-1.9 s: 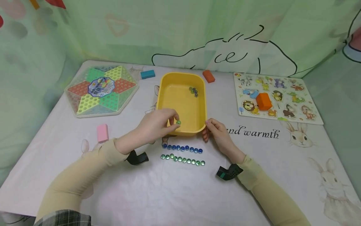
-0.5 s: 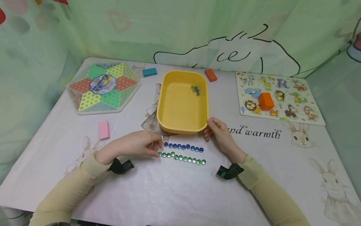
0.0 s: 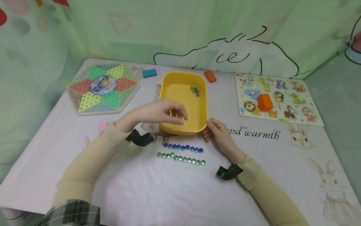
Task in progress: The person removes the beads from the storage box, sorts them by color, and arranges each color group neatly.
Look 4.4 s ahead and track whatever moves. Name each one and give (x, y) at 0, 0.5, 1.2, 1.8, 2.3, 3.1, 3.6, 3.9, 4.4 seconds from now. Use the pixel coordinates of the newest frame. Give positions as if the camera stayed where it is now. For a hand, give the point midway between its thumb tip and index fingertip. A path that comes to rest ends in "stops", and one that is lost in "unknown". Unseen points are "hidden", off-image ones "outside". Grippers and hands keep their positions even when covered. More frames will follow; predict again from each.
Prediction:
blue glass bead: (197, 95) hidden hidden hidden (176, 105) (160, 142) stops
left hand: (193, 122) (206, 95) (205, 95) (201, 98) (184, 107) (168, 143) (171, 144) (170, 141) (196, 116)

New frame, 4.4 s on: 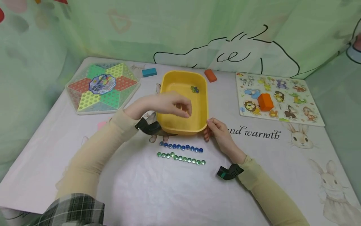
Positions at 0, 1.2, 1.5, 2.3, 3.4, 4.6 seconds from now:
blue glass bead: (196, 89) hidden hidden (160, 114) (157, 141) (158, 142)
left hand: (196, 116) (206, 96) (207, 98) (169, 116) (166, 142) (210, 99)

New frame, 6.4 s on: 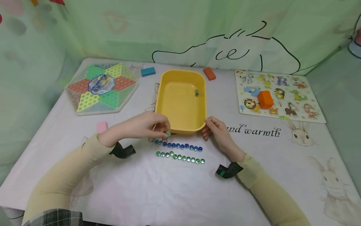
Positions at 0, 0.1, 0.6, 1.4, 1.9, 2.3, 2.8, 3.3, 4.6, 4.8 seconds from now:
green glass bead: (168, 133) (161, 137) (153, 151) stops
blue glass bead: (196, 94) (196, 94) (196, 94) (196, 94) (196, 94) (196, 94) (196, 94) hidden (150, 141) (151, 140)
left hand: (176, 133) (169, 140) (161, 152) (158, 137) (192, 107) (205, 95) (204, 95) (205, 103) (159, 142) (159, 141)

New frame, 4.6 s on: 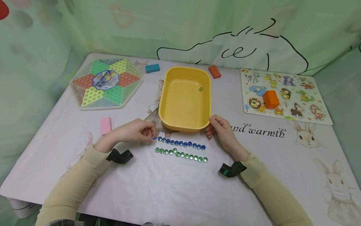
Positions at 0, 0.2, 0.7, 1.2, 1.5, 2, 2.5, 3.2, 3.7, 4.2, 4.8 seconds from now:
left hand: (163, 140) (163, 139) (173, 138) (183, 153) (183, 152) (186, 138) (185, 139) (214, 83) (212, 84) (208, 91) (204, 86)

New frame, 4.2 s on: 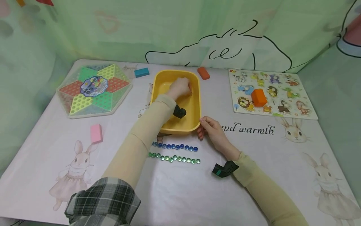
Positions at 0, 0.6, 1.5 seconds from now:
green glass bead: (188, 89) (186, 87) (143, 151)
left hand: (197, 93) (192, 88) (150, 150)

